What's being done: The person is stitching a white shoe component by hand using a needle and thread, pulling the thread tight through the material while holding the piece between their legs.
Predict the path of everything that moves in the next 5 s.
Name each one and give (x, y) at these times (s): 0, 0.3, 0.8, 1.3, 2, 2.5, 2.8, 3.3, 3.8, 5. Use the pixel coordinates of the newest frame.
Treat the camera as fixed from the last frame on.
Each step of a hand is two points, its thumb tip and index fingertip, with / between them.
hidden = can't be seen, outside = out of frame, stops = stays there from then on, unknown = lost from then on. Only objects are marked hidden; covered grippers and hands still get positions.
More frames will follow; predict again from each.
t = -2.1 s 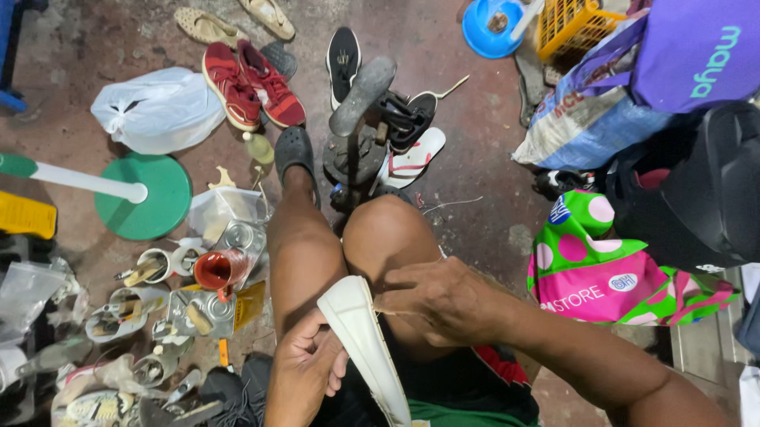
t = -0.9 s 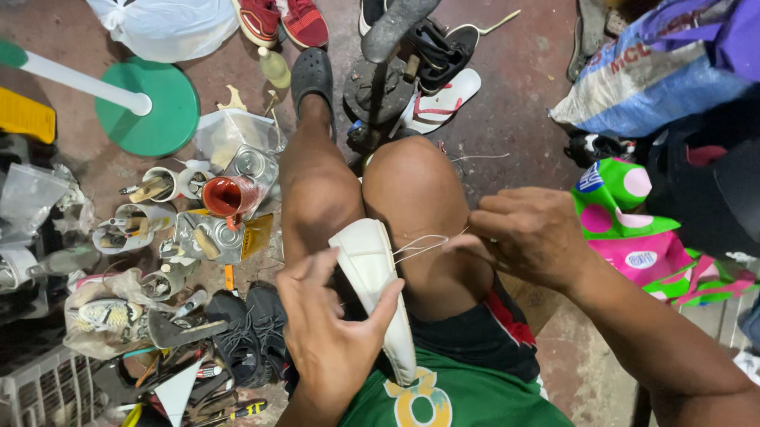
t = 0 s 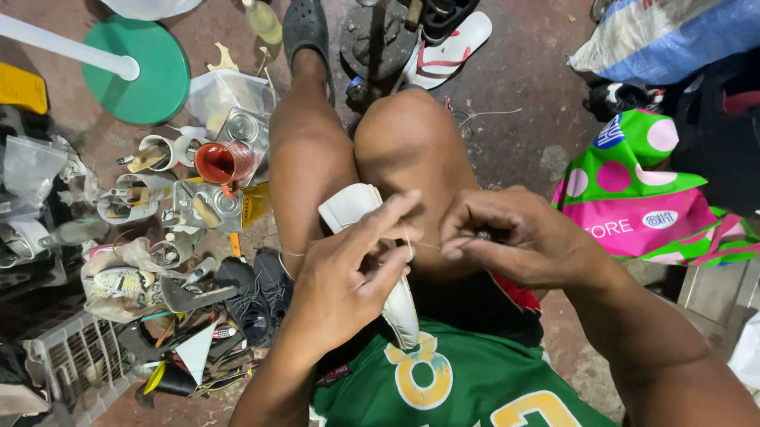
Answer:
white shoe: (378, 251) (378, 247) (376, 249) (379, 249) (366, 253) (379, 252) (380, 253) (384, 241) (393, 240) (377, 258)
stitching awl: hidden hidden (759, 73) (622, 136) (421, 229) (469, 244) (430, 231) (442, 209) (457, 184) (409, 242)
white thread: (425, 246) (396, 235) (474, 208) (421, 220) (311, 257) (417, 219) (408, 218) (409, 214) (422, 209) (469, 201)
left hand: (405, 256)/(405, 196) (423, 262)/(389, 171) (421, 266)/(385, 174) (337, 241)/(326, 224) (264, 259)/(253, 294) (371, 249)/(363, 227) (358, 243)/(343, 270) (382, 235)/(374, 212) (367, 242)/(370, 232) (354, 245)/(362, 230)
right hand: (449, 251)/(454, 244) (409, 231)/(410, 221) (627, 133)/(625, 101) (458, 209)/(437, 182) (381, 257)/(393, 202) (455, 290)/(428, 188) (411, 268)/(409, 216) (455, 180)/(453, 203) (438, 190)/(441, 212) (427, 259)/(398, 226)

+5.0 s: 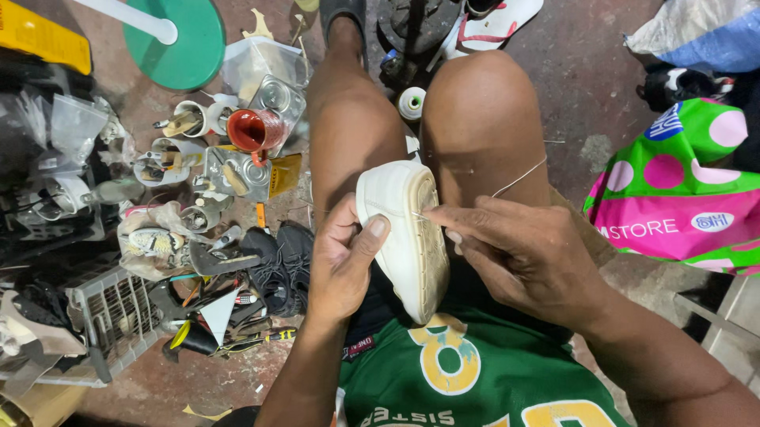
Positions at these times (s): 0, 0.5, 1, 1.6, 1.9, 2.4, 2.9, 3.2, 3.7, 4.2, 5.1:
white shoe: (406, 237) (420, 224) (423, 220) (421, 221) (430, 224) (430, 228) (413, 229) (416, 236) (413, 235) (403, 227) (415, 203)
stitching awl: (442, 223) (474, 194) (468, 202) (461, 191) (484, 196) (483, 193) (458, 199) hidden hidden hidden (517, 194)
white thread: (513, 183) (473, 205) (466, 200) (445, 196) (366, 225) (472, 211) (454, 205) (451, 204) (445, 204) (445, 183) (474, 181)
left hand: (382, 222)/(391, 208) (411, 215)/(415, 190) (418, 213)/(423, 196) (413, 205)/(415, 183) (309, 238)/(320, 236) (405, 236)/(396, 221) (375, 206)/(394, 201) (394, 211)/(406, 195) (396, 221)/(408, 206) (409, 227)/(390, 206) (471, 226)/(460, 192)
right hand: (459, 242)/(432, 205) (498, 205)/(460, 184) (481, 211)/(457, 193) (451, 196)/(449, 181) (473, 205)/(476, 191) (472, 200)/(473, 187) (462, 203)/(448, 189) (483, 211)/(445, 192) (476, 218)/(459, 198) (450, 189)/(484, 176) (507, 199)/(551, 197)

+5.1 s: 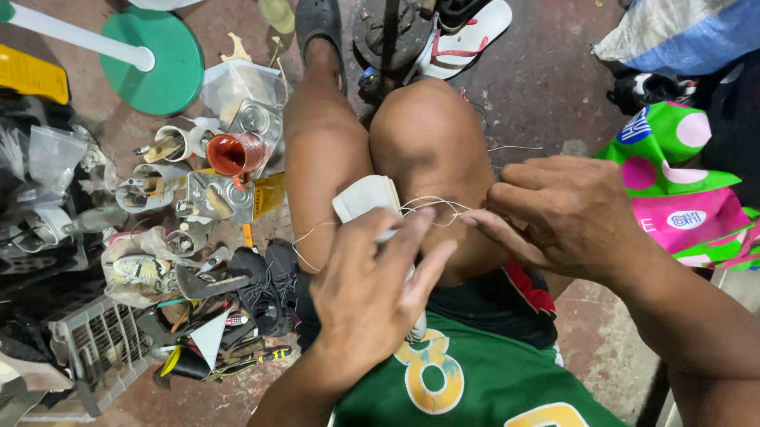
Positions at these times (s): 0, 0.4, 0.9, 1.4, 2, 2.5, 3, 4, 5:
white shoe: (380, 231) (396, 254) (383, 244) (384, 247) (378, 248) (372, 255) (381, 251) (378, 257) (382, 251)
stitching awl: (481, 213) (470, 220) (455, 229) (707, 93) hidden hidden hidden (428, 234) hidden
white thread: (432, 208) (419, 251) (402, 231) (442, 200) (400, 193) (436, 192) (424, 214) (402, 231) (432, 193)
left hand: (437, 249)/(420, 219) (389, 226)/(386, 205) (427, 251)/(404, 170) (436, 256)/(387, 174) (425, 251)/(361, 191) (421, 256)/(355, 182) (334, 241)/(313, 210) (354, 250)/(326, 215) (364, 246)/(358, 241)
right hand: (471, 219)/(513, 214) (454, 304)/(462, 288) (419, 241)/(421, 222) (631, 87)/(637, 76) (430, 173)/(432, 159) (621, 103)/(614, 66) (473, 201)/(443, 168) (399, 274)/(407, 168) (480, 172)/(491, 198)

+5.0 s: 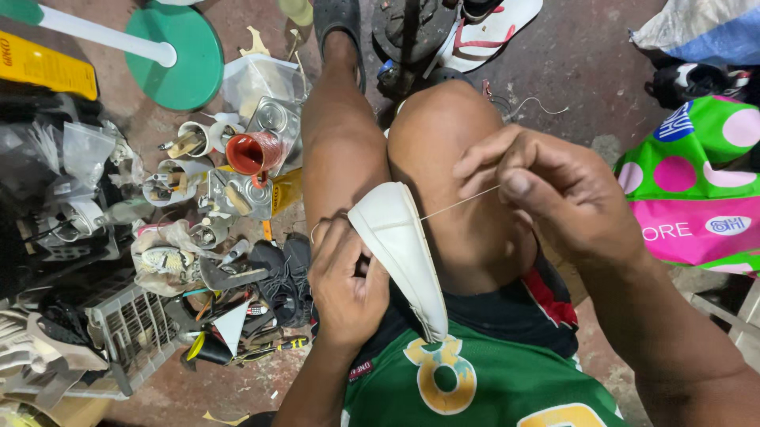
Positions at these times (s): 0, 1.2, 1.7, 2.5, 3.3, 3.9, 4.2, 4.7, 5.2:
white shoe: (400, 251) (389, 252) (387, 261) (416, 249) (412, 248) (422, 250) (410, 247) (405, 248) (404, 250)
stitching awl: hidden hidden (418, 255) (456, 237) (469, 225) (480, 215) (471, 212) (448, 228) (445, 231)
white thread: (458, 203) (469, 206) (469, 206) (469, 206) (351, 249) (276, 319) (361, 271) (488, 175) (484, 173)
left hand: (382, 245)/(376, 240) (351, 238)/(360, 218) (356, 248)/(364, 225) (431, 253)/(430, 226) (324, 249)/(339, 246) (401, 263)/(391, 240) (320, 247)/(338, 265) (383, 233)/(394, 219) (391, 238)/(398, 223)
right hand: (512, 180)/(521, 206) (497, 226)/(485, 199) (439, 271)/(405, 245) (507, 261)/(457, 220) (485, 240)/(470, 218) (486, 226)/(463, 212) (474, 221)/(453, 209) (495, 237)/(436, 219) (488, 249)/(438, 217)

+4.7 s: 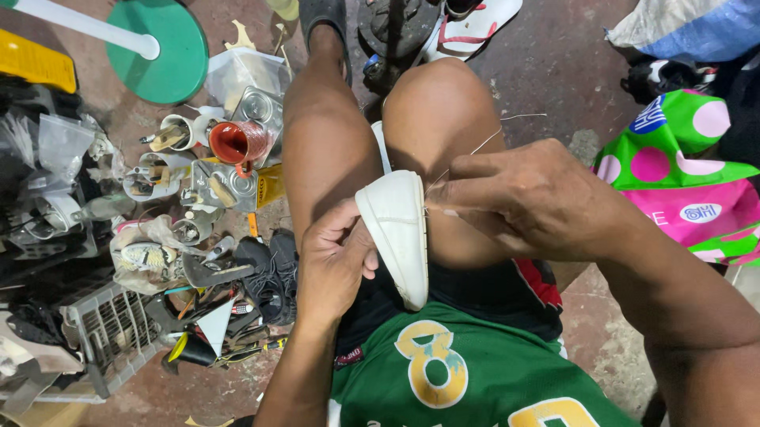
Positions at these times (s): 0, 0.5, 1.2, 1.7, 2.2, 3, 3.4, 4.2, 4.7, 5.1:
white shoe: (398, 231) (396, 234) (393, 235) (384, 239) (399, 234) (400, 238) (399, 230) (397, 233) (393, 242) (403, 242)
stitching awl: (439, 208) (436, 211) (471, 189) (497, 172) (495, 192) (493, 223) (480, 236) (490, 220) (496, 209) (452, 217)
white thread: (477, 148) (472, 149) (470, 154) (448, 191) (463, 246) (442, 232) (487, 180) (454, 176) (445, 213) (442, 219)
left hand: (375, 218)/(386, 205) (384, 224)/(390, 209) (382, 225)/(390, 212) (409, 236)/(329, 212) (420, 208)/(417, 205) (359, 225)/(362, 177) (437, 253)/(426, 170) (449, 248)/(396, 158) (336, 234)/(335, 222) (372, 241)/(350, 276)
right hand: (485, 216)/(428, 198) (479, 228)/(430, 197) (421, 221)/(446, 198) (478, 177)/(521, 172) (451, 274)/(478, 234) (469, 248)/(462, 244) (438, 248)/(437, 225) (592, 152)/(557, 113) (483, 225)/(459, 170) (412, 249)/(406, 185)

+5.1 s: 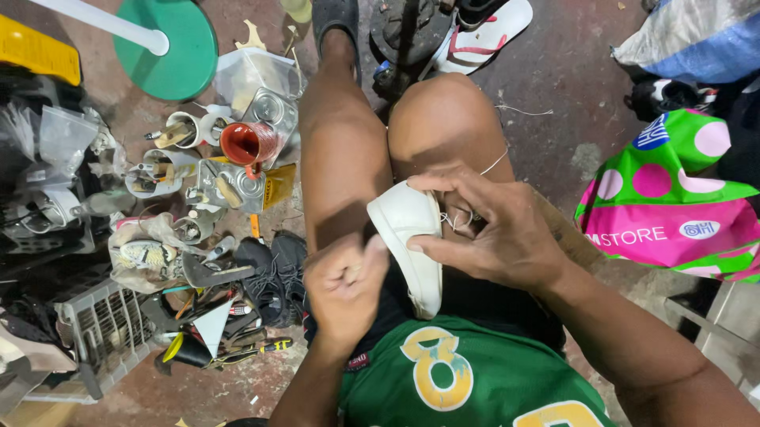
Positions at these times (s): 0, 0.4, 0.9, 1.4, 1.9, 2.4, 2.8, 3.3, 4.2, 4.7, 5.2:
white shoe: (411, 241) (409, 239) (403, 241) (403, 237) (416, 235) (407, 231) (392, 246) (391, 238) (410, 238) (452, 237) (426, 235)
stitching awl: (461, 217) (459, 215) (464, 212) (494, 207) (491, 182) (527, 195) (554, 205) (530, 225) (458, 234) (493, 233) (468, 224)
white thread: (449, 219) (341, 240) (433, 216) (437, 213) (502, 148) (438, 185) (469, 185) (460, 229) (460, 229) (460, 229) (323, 219)
left hand: (379, 240)/(356, 274) (297, 238)/(285, 240) (395, 236)/(390, 227) (391, 240)/(386, 232) (422, 231)/(411, 210) (408, 226)/(402, 208) (337, 214)/(358, 179) (352, 218)/(366, 177) (425, 247)/(423, 220) (476, 260)/(473, 219) (410, 235)/(410, 217)
right hand: (420, 248)/(416, 184) (411, 242)/(414, 176) (445, 270)/(450, 154) (454, 217)/(460, 207) (453, 183)/(458, 199) (476, 169)/(464, 182) (603, 164)/(573, 158) (521, 221)/(502, 197) (496, 256)/(456, 225) (543, 268)/(514, 235) (486, 248)/(491, 225)

